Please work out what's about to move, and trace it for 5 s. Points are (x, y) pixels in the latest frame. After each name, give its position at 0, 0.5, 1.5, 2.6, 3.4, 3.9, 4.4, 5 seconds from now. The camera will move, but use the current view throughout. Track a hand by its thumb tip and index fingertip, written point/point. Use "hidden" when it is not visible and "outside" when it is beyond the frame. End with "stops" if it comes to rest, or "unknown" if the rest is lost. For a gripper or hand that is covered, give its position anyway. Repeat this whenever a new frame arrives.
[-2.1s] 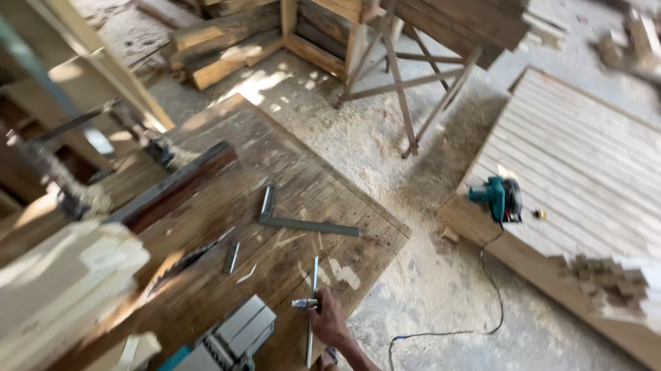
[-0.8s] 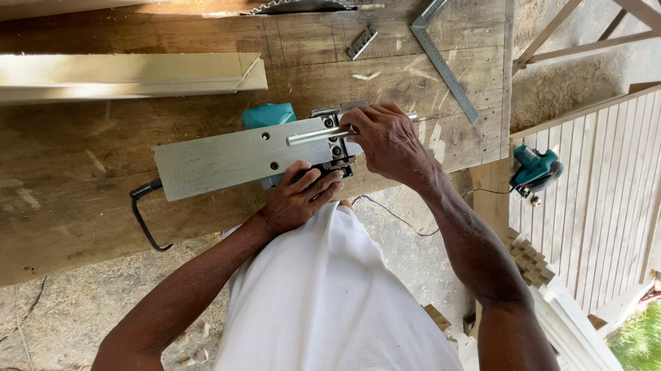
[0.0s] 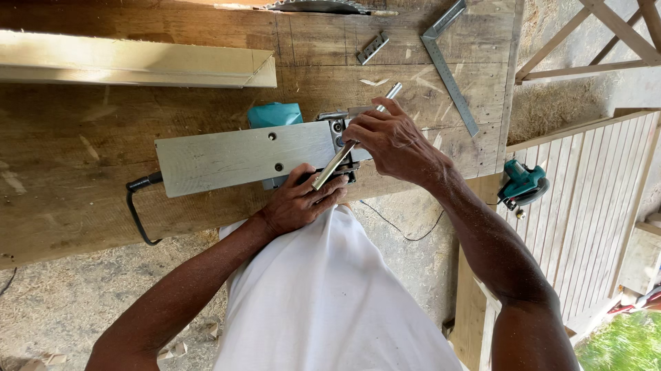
chrome T-handle socket wrench: (356, 138) (358, 133) (340, 127) (359, 135) (383, 136) (397, 131) (397, 137) (394, 137)
teal electric planer with silver sole: (263, 154) (264, 153) (272, 146) (292, 141) (315, 149) (336, 144) (337, 144) (310, 157)
left hand: (332, 200)/(342, 189) (330, 200)/(338, 192) (313, 190)/(328, 182) (323, 178)/(325, 172) (354, 135)/(349, 116) (378, 94)/(370, 99) (381, 108)/(365, 116) (351, 131)/(348, 127)
right hand: (359, 142)/(345, 140) (365, 145)/(340, 145) (334, 142)/(326, 141) (353, 145)/(350, 122) (374, 141)/(377, 120) (385, 130)/(392, 122) (388, 141)/(390, 133) (385, 142)/(382, 137)

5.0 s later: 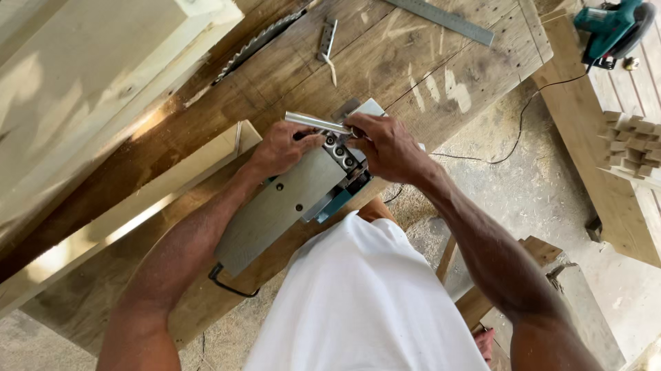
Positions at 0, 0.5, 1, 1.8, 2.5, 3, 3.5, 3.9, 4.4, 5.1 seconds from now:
chrome T-handle socket wrench: (353, 132) (318, 144) (307, 146) (324, 130) (308, 127) (307, 125) (297, 124) (322, 127) (329, 147) (313, 147)
teal electric planer with silver sole: (296, 189) (276, 215) (269, 201) (280, 192) (274, 188) (267, 186) (271, 192) (270, 202) (278, 191) (271, 184)
left hand: (319, 143)/(319, 137) (300, 146)/(304, 144) (290, 147)/(289, 141) (305, 137)/(306, 130) (287, 153)/(296, 127) (281, 132)/(280, 129) (270, 127)/(281, 133) (290, 150)/(290, 133) (296, 136)/(295, 129) (290, 131)/(287, 120)
right hand: (347, 142)/(344, 137) (343, 155)/(321, 155) (314, 154)/(300, 144) (318, 139)/(312, 131) (308, 132)/(296, 126) (303, 136)/(311, 125) (293, 137)/(310, 137) (318, 131)/(319, 123) (323, 159)/(322, 148) (316, 152)/(316, 146)

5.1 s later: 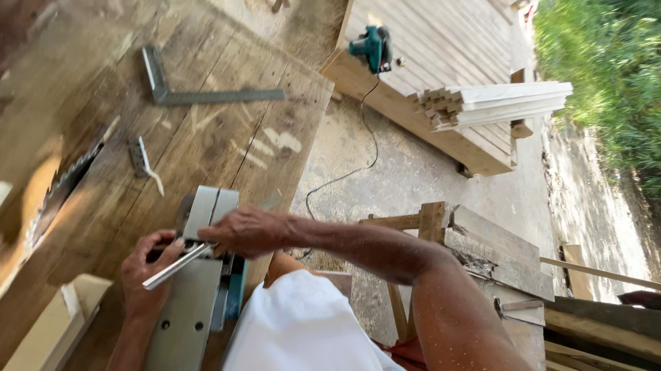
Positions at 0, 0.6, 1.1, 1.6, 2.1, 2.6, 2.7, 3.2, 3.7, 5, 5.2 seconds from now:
chrome T-handle socket wrench: (209, 245) (214, 236) (226, 238) (223, 236) (225, 243) (225, 246) (229, 244) (226, 246) (236, 244) (197, 235) (197, 230)
teal electric planer with silver sole: (189, 304) (198, 310) (201, 303) (198, 309) (191, 317) (188, 320) (195, 315) (189, 324) (204, 316) (188, 316) (193, 308)
left hand: (179, 244)/(172, 236) (189, 246)/(184, 239) (187, 245)/(184, 235) (187, 252)/(182, 237) (207, 298)/(192, 280) (186, 289)/(178, 279) (184, 280)/(182, 272) (174, 277)/(176, 263) (186, 255)/(190, 256) (173, 255)/(180, 249) (168, 247)/(178, 254)
right hand: (214, 249)/(212, 243) (226, 245)/(225, 240) (229, 246)/(212, 247) (230, 252)/(216, 252) (230, 254)/(215, 249) (228, 254)/(239, 240) (226, 257)/(240, 242) (228, 261)/(247, 247) (224, 254)/(232, 240) (197, 245)/(203, 230) (192, 246)/(207, 230)

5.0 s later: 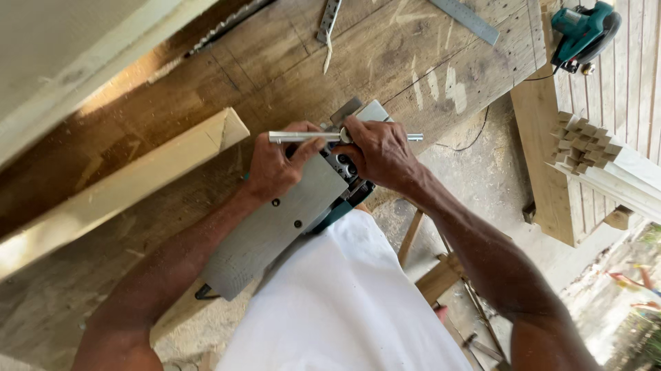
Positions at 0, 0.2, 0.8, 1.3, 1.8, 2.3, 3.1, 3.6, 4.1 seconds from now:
chrome T-handle socket wrench: (345, 136) (348, 131) (345, 141) (351, 132) (348, 155) (356, 157) (357, 149) (366, 172) (363, 168)
teal electric planer with silver sole: (294, 201) (298, 196) (295, 203) (291, 198) (293, 204) (297, 201) (307, 189) (300, 211) (297, 203)
left hand: (322, 141)/(323, 137) (319, 129)/(313, 139) (321, 130)/(325, 126) (323, 146)/(323, 134) (326, 147)/(327, 134) (333, 183)/(329, 156) (328, 154)/(327, 145) (332, 164)/(332, 142) (331, 157)/(331, 137)
right hand: (335, 144)/(346, 134) (333, 143)/(352, 137) (332, 143)/(352, 144) (343, 147)/(351, 143) (345, 166)/(343, 159) (345, 159)/(358, 152) (340, 161)/(362, 157) (359, 176)/(371, 174) (357, 179)/(357, 171)

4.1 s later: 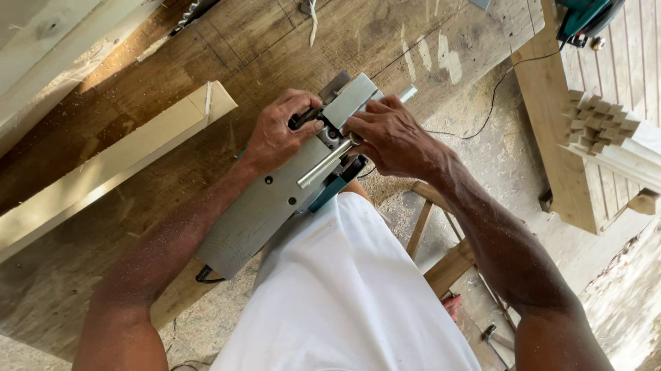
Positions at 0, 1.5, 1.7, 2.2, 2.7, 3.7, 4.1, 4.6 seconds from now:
chrome T-handle socket wrench: (354, 139) (357, 135) (358, 131) (354, 124) (340, 119) (342, 129) (343, 123) (342, 114)
teal electric planer with silver sole: (289, 179) (299, 159) (301, 157) (293, 182) (290, 184) (288, 179) (292, 172) (295, 163)
left hand: (321, 130)/(320, 110) (323, 162)/(313, 145) (321, 147)/(311, 138) (318, 166)/(319, 135) (323, 158)/(322, 132) (320, 148)/(317, 127) (309, 155)/(304, 147) (306, 139)/(294, 127)
right hand: (349, 151)/(348, 142) (341, 148)/(367, 133) (340, 143)/(369, 133) (343, 139)/(348, 127) (331, 129)/(332, 117) (328, 134)/(348, 123) (336, 137)/(351, 125) (330, 133)/(356, 119)

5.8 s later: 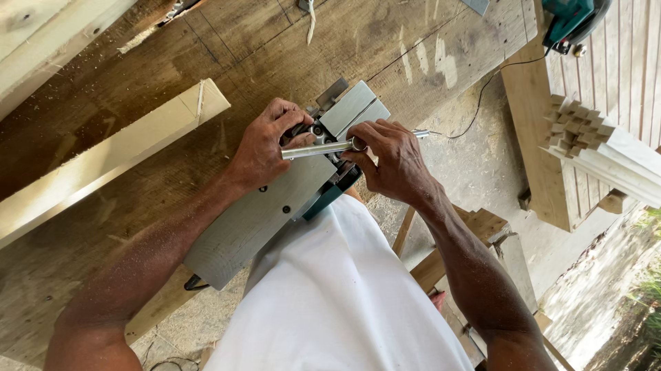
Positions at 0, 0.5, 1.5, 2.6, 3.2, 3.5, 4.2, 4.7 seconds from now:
chrome T-handle socket wrench: (355, 144) (350, 155) (357, 147) (357, 147) (335, 123) (337, 127) (334, 136) (333, 132)
left hand: (315, 142)/(310, 126) (312, 138)/(312, 127) (310, 173)/(301, 160) (309, 174)/(308, 134) (311, 169)/(308, 129) (293, 132)/(298, 126) (300, 136)/(303, 116) (303, 150)/(300, 126)
right hand: (342, 157)/(353, 147) (337, 160)/(349, 159) (345, 162)/(369, 156) (344, 158)/(350, 141) (321, 133)/(337, 124) (327, 144)/(349, 138) (324, 142)/(339, 135) (322, 144)/(342, 135)

